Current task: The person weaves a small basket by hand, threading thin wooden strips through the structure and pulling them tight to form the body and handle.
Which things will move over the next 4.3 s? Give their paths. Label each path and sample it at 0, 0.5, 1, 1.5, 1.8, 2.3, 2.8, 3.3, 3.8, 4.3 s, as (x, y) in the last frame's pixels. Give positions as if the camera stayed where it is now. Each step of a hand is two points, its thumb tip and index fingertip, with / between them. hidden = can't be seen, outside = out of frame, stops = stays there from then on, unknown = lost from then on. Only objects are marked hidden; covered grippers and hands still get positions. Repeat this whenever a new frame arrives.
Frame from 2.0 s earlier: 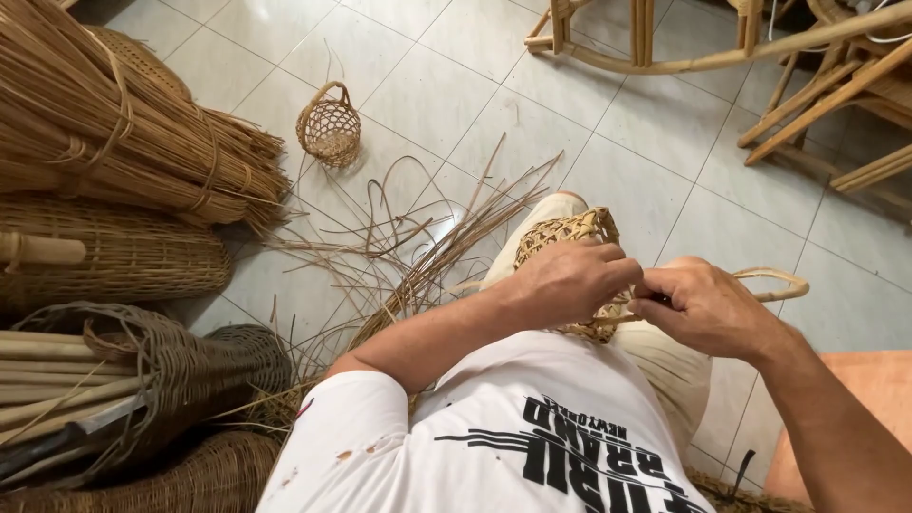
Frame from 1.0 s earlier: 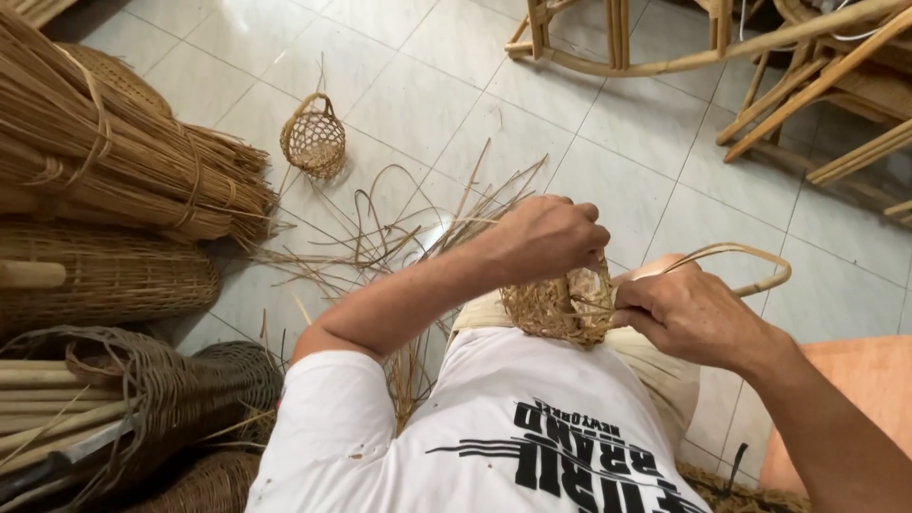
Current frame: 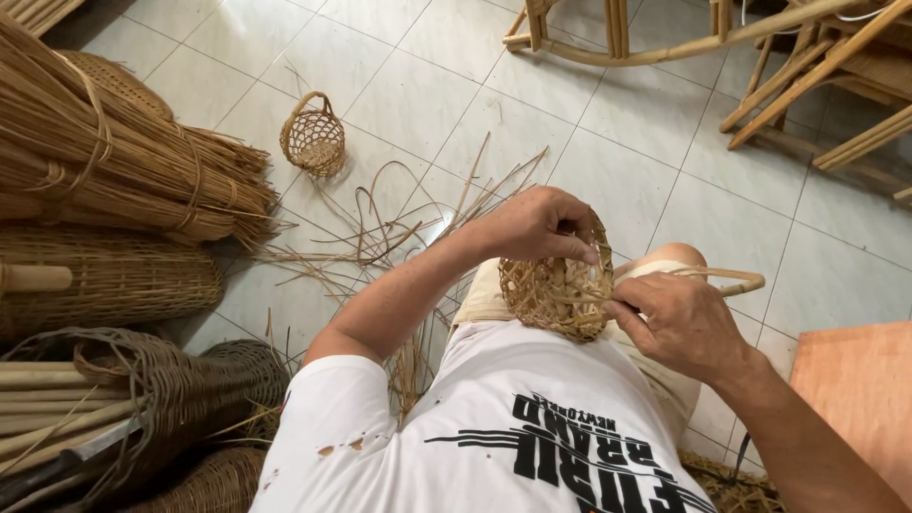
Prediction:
long thin weaving strip: (581, 296) (570, 269) (565, 268) (566, 268) (566, 268) (567, 263) stops
left hand: (596, 264)/(585, 246) (564, 230)/(548, 219) (555, 236)/(541, 224) stops

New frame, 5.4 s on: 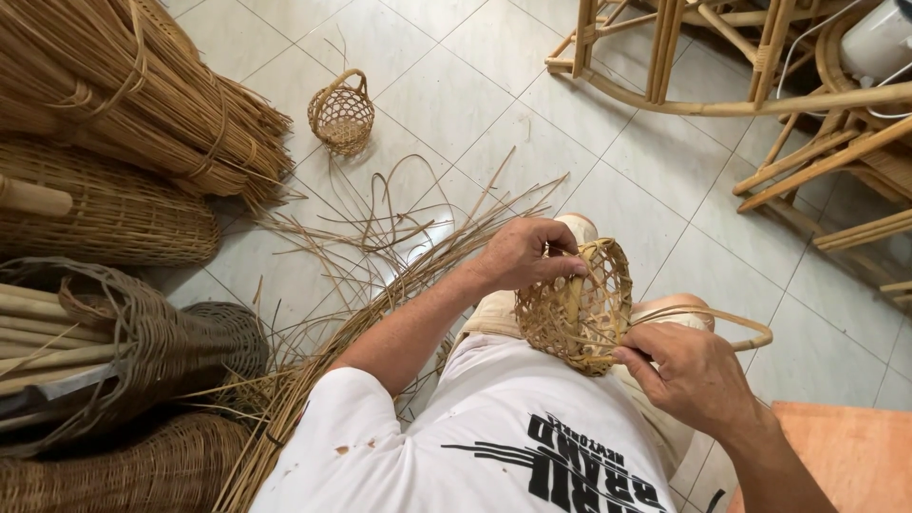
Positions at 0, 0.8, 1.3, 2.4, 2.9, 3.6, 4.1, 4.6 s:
long thin weaving strip: (591, 289) (593, 288) (595, 289) (596, 289) (588, 249) (544, 173) (467, 120) (402, 124)
left hand: (585, 269)/(571, 259) (585, 269)/(573, 258) (586, 270)/(573, 260) (590, 269)/(575, 259) (599, 269)/(585, 238) (507, 120)/(484, 104) (379, 10)/(347, 9) outside
right hand: (619, 353)/(629, 352) (618, 352)/(630, 352) (619, 354)/(631, 354) (623, 353)/(635, 353) (626, 356)/(640, 354) (636, 354)/(646, 357) (636, 359)/(648, 363) (632, 361)/(640, 363)

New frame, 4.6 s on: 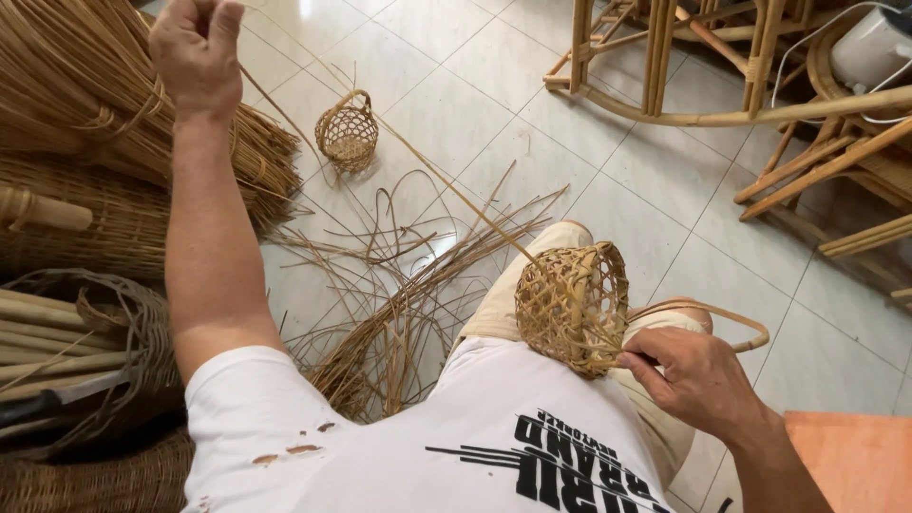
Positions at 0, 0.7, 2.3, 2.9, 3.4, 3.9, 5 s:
long thin weaving strip: (399, 138) (429, 114) (534, 151) (476, 165) (432, 175) (563, 207) (575, 210)
left hand: outside/(227, 27) outside/(251, 4) (301, 10)/(323, 9) unknown

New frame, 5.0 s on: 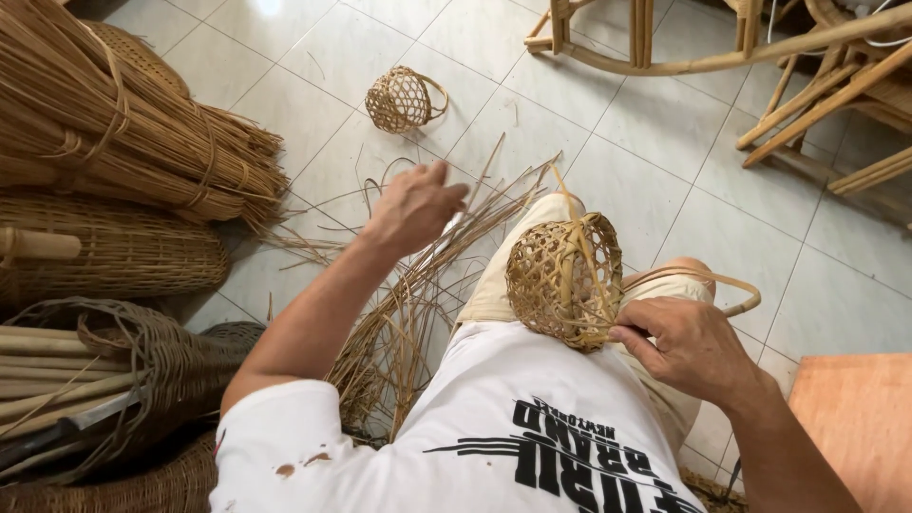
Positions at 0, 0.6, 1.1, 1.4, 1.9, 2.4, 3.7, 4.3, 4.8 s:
open-weave basket with long unfinished handle: (566, 281) (566, 276) (563, 274) (559, 271) (556, 286) (554, 298) (534, 292) (537, 294) (565, 300)
long thin weaving strip: (560, 182) (468, 210) (427, 269) (435, 311) (520, 129) (554, 113) (607, 127) (610, 146) (565, 155)
left hand: (465, 206)/(458, 199) (436, 311)/(442, 304) (435, 351)/(423, 317) (430, 350)/(431, 331) (562, 213)/(569, 191) (610, 257)/(623, 249) (571, 303)/(595, 308) (571, 302)/(569, 309) (553, 284)/(566, 273)
right hand: (615, 336)/(627, 336) (613, 328)/(620, 325) (613, 324)/(622, 323) (608, 327)/(619, 326) (600, 327)/(623, 334) (600, 327)/(613, 330) (586, 319)/(602, 320) (596, 324)/(601, 320) (592, 326)/(592, 320)

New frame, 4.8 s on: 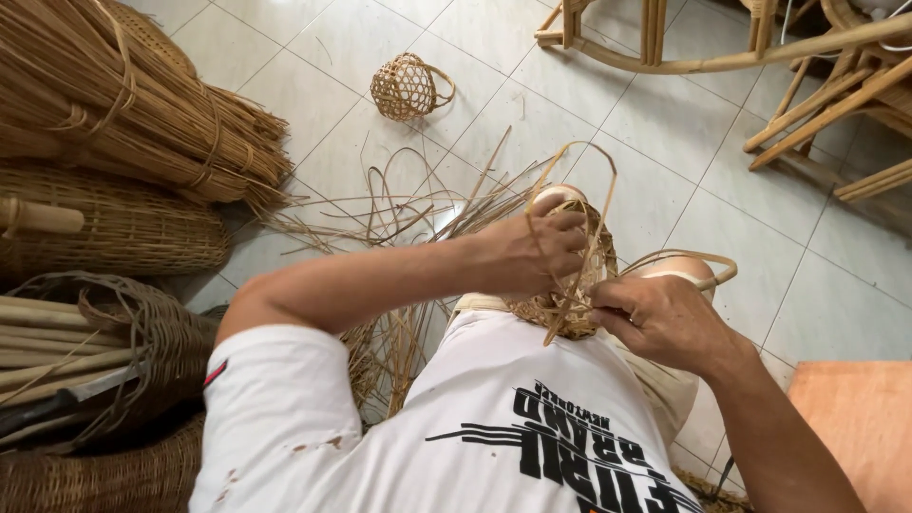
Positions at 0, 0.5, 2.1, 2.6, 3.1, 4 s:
open-weave basket with long unfinished handle: (570, 292) (560, 263) (583, 259) (579, 254) (715, 205) (647, 284)
long thin weaving strip: (577, 145) (547, 158) (593, 280) (605, 311) (441, 214) (688, 293)
left hand: (558, 276)/(571, 266) (550, 345)/(556, 347) (515, 303)/(531, 296) (487, 369)/(505, 338) (121, 213)/(112, 225) (661, 316)/(677, 281)
right hand: (595, 319)/(595, 313) (603, 319)/(598, 315) (681, 250)/(692, 257) (687, 241)/(701, 255) (830, 257)/(839, 273) (700, 314)/(705, 316)

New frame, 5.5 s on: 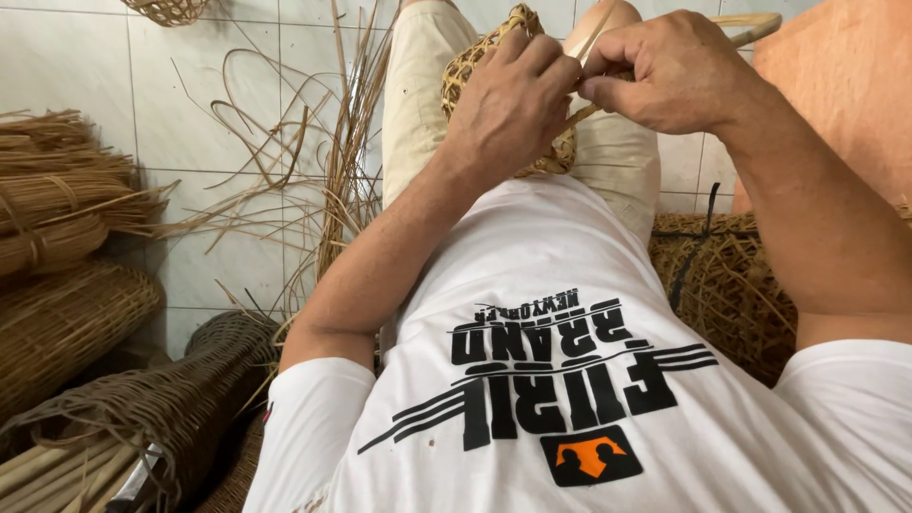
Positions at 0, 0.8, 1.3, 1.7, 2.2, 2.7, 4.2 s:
open-weave basket with long unfinished handle: (513, 88) hidden hidden (384, 126) (420, 139) (455, 162) (452, 143)
long thin weaving strip: (587, 50) (447, 129) (456, 204) (415, 253) (411, 238) (414, 232) (420, 205)
left hand: (566, 90)/(567, 77) (171, 324)/(173, 328) (43, 323)/outside (497, 159)/(488, 124) (488, 142)/(479, 131) (482, 130)/(491, 127) (476, 49)/(475, 64)

